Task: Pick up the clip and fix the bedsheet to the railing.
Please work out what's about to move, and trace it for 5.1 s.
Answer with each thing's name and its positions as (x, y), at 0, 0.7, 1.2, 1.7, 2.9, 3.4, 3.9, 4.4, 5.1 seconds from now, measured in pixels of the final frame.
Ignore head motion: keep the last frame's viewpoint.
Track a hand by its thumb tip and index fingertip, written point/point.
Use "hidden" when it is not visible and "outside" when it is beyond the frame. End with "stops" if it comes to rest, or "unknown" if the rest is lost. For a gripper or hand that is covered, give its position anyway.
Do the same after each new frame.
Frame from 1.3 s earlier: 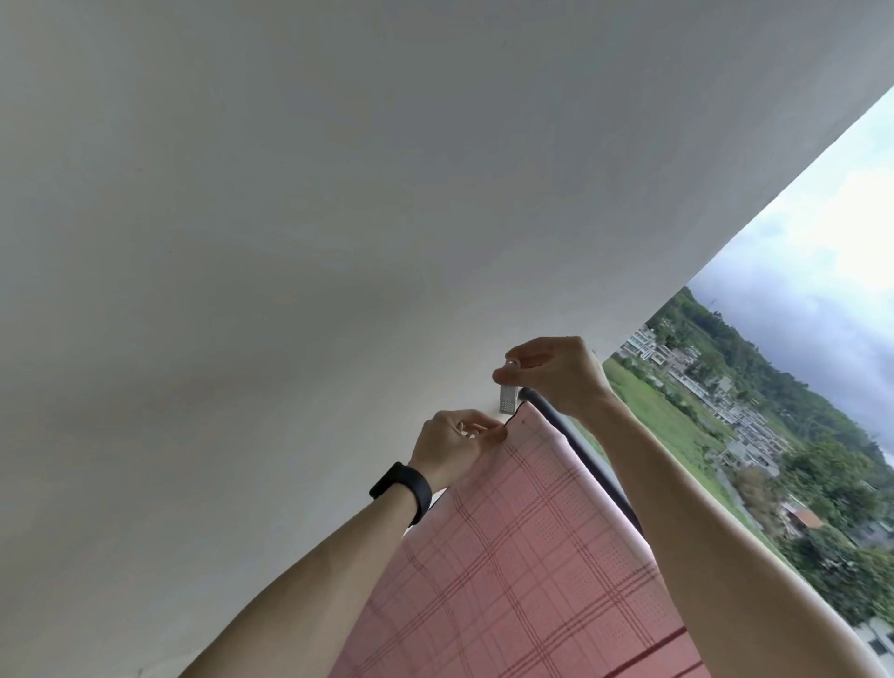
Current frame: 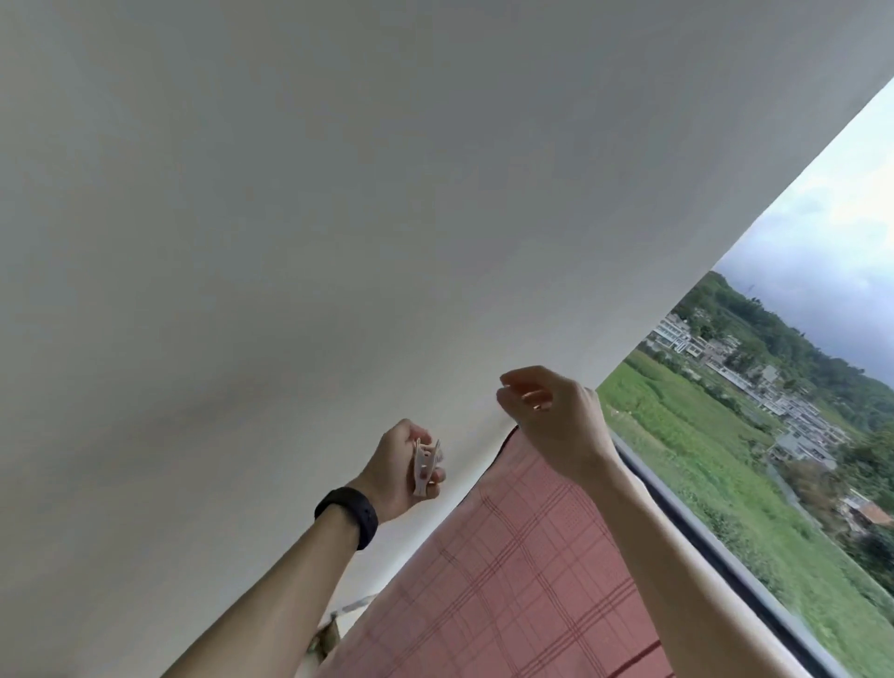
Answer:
metal clothes clip: (425, 468) (400, 512) (410, 512) (422, 518) hidden (383, 541) (380, 541) (371, 551) (359, 565)
pink patterned bedsheet: (510, 587) (510, 587) (510, 587) (540, 594) (521, 640) (530, 641) (533, 641) (547, 652) (551, 656)
left hand: (434, 436)/(431, 448) (394, 513)/(401, 521) (415, 577)/(421, 544) (412, 574)/(417, 567) (393, 572)/(383, 591) (392, 574)/(391, 568) (390, 572)/(391, 569) (370, 601)/(378, 605) (372, 596)/(372, 594)
right hand: (502, 390)/(500, 380) (412, 496)/(412, 489) (410, 519)/(417, 499) (422, 522)/(432, 503) (380, 516)/(408, 516) (373, 537)/(383, 517) (368, 523)/(384, 513) (400, 541)/(393, 511) (350, 549)/(360, 546)

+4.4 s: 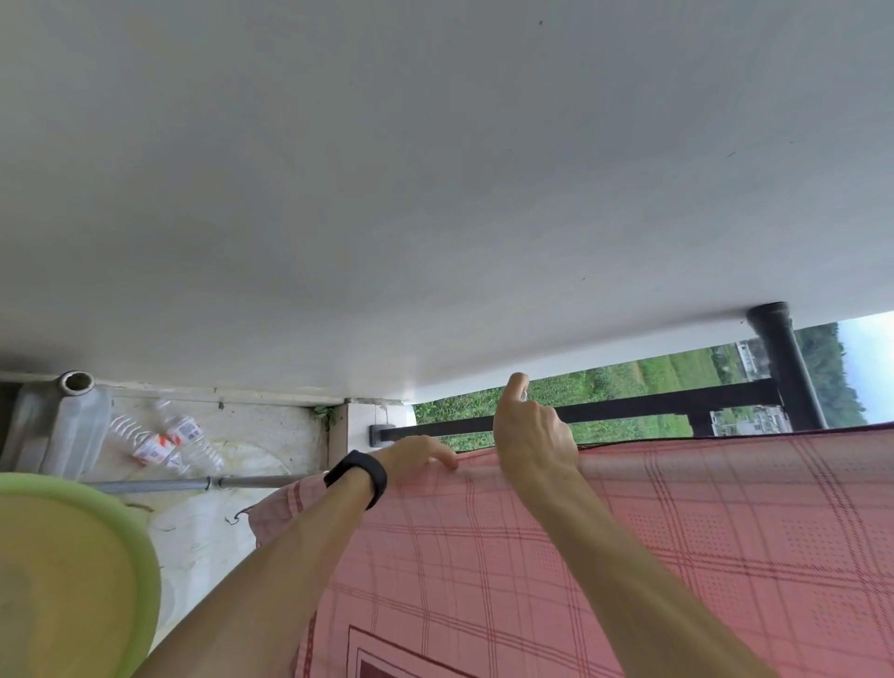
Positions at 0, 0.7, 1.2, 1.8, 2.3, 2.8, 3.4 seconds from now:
metal clothes clip: (490, 417) (466, 424) (458, 448) (467, 436) (467, 436) hidden hidden
pink patterned bedsheet: (573, 559) (564, 555) (549, 558) (548, 570) stops
left hand: (455, 462)/(459, 468) (456, 456)/(455, 452) (454, 455)/(453, 451) (414, 485)/(431, 475) outside unknown
right hand: (529, 421)/(528, 378) (463, 399)/(474, 401) (453, 424)/(471, 432) (503, 493)/(485, 467) outside unknown

